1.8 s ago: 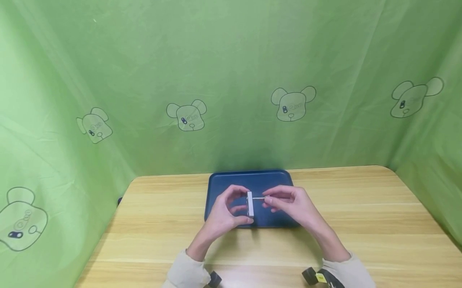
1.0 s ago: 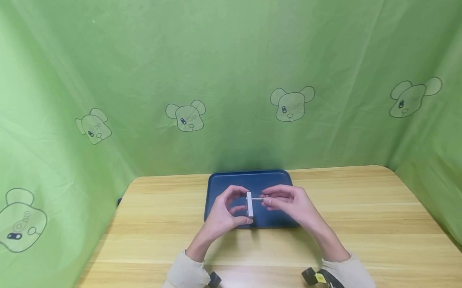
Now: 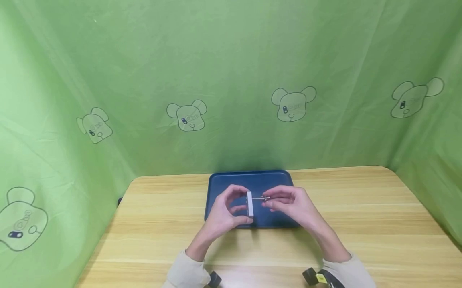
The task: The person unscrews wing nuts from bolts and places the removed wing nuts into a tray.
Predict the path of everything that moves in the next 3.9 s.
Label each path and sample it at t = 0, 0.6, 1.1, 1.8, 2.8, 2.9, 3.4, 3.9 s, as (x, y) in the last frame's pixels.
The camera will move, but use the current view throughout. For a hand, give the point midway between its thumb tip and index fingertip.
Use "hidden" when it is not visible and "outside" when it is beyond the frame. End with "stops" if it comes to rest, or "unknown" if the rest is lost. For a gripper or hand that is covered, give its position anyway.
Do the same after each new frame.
gray metal block with bolt: (250, 204) (250, 204) (250, 204) (248, 200) (257, 238) (259, 242) (258, 246) hidden
small metal wing nut: (266, 198) (266, 198) (267, 199) (269, 195) (267, 199) (264, 200) (257, 201) hidden
left hand: (261, 205) (262, 205) (262, 205) (262, 202) (269, 236) (270, 240) (270, 244) unknown

